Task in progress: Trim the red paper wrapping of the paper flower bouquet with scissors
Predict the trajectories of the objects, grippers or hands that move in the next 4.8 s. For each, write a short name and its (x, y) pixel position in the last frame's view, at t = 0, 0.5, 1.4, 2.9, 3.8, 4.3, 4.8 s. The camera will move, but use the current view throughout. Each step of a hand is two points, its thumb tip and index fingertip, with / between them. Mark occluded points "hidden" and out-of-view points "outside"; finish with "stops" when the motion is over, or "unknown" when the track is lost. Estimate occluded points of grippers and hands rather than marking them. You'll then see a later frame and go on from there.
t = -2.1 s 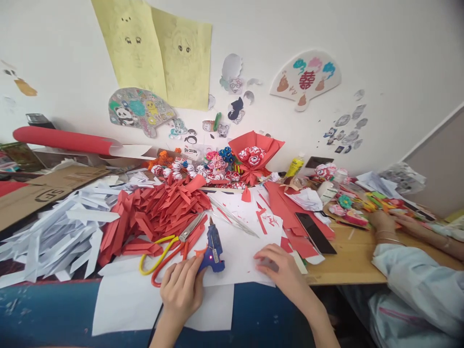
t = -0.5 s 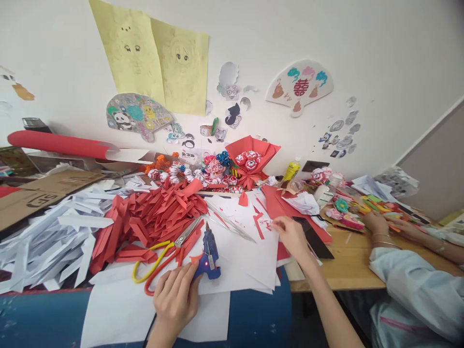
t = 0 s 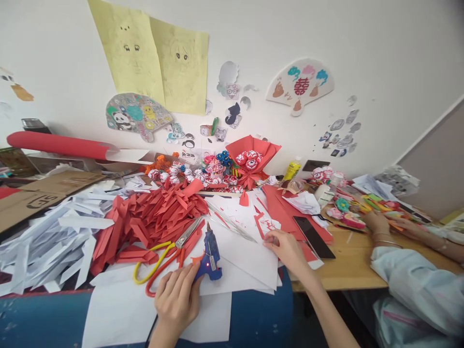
right hand: (267, 243)/(266, 243) (276, 218)/(273, 221) (240, 224)/(237, 223) (235, 220)/(231, 218) (246, 225)/(244, 218) (237, 215)/(236, 211) (240, 209)/(240, 212)

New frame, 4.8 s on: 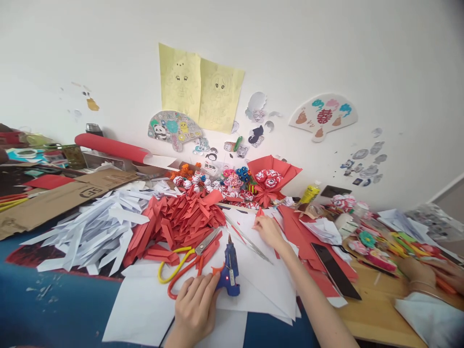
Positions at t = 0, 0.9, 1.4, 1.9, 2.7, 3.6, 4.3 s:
right hand: (257, 225)/(257, 228) (250, 229)/(257, 228) (248, 233)/(252, 227) (282, 234)/(285, 237) (253, 230)/(253, 232) (251, 230)/(254, 228) (281, 234)/(280, 236)

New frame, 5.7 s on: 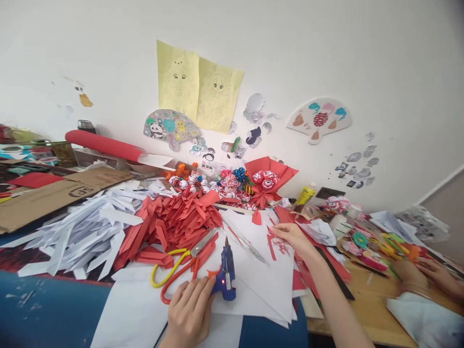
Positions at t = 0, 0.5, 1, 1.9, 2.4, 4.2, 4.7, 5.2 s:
right hand: (270, 229)/(271, 234) (250, 228)/(249, 227) (243, 225)/(243, 226) (240, 223)/(242, 224) (278, 233)/(274, 234) unknown

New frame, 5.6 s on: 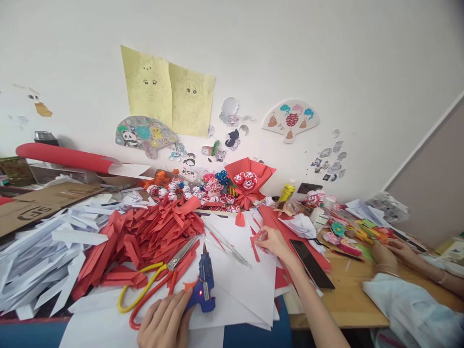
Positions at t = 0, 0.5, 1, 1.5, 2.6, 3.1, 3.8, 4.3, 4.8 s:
small red paper scraps: (263, 247) (264, 251) (264, 251) (263, 251) (258, 252) (259, 257) (261, 261) hidden hidden
narrow red paper strip: (255, 250) (255, 250) (255, 250) (255, 250) (255, 257) (258, 262) (260, 265) stops
right hand: (256, 241)/(259, 237) (258, 245)/(262, 242) (259, 246)/(260, 241) (259, 246)/(260, 244) (263, 248)/(258, 244) (262, 253)/(257, 257) (278, 269)/(256, 258) (279, 275)/(252, 254) (269, 261)/(252, 255)

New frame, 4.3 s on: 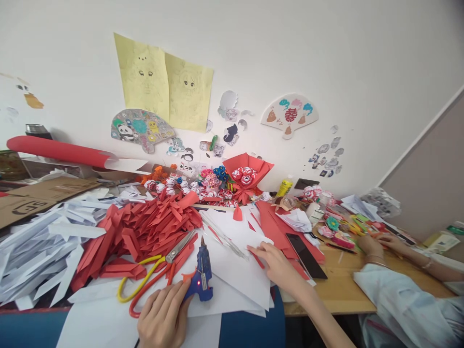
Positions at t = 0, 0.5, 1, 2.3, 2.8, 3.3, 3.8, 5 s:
right hand: (275, 267)/(249, 248) (266, 254)/(249, 248) (255, 253)/(256, 248) (258, 253)/(249, 259) (271, 278)/(247, 254) (248, 257)/(241, 246) unknown

